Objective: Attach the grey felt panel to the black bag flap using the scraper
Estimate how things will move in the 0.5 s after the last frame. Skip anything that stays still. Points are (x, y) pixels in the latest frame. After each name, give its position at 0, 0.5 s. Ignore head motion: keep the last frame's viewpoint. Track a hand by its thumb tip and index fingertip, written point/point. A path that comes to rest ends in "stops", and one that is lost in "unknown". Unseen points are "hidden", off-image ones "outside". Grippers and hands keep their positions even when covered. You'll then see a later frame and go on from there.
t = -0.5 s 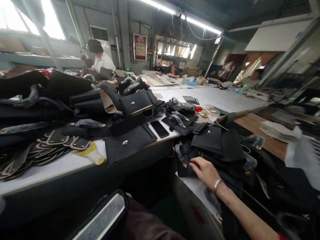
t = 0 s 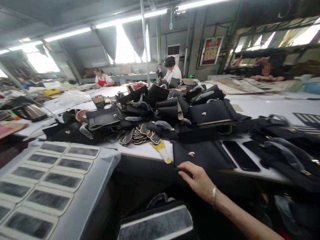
right hand: (181, 171)/(178, 170) (152, 142)/(154, 139)

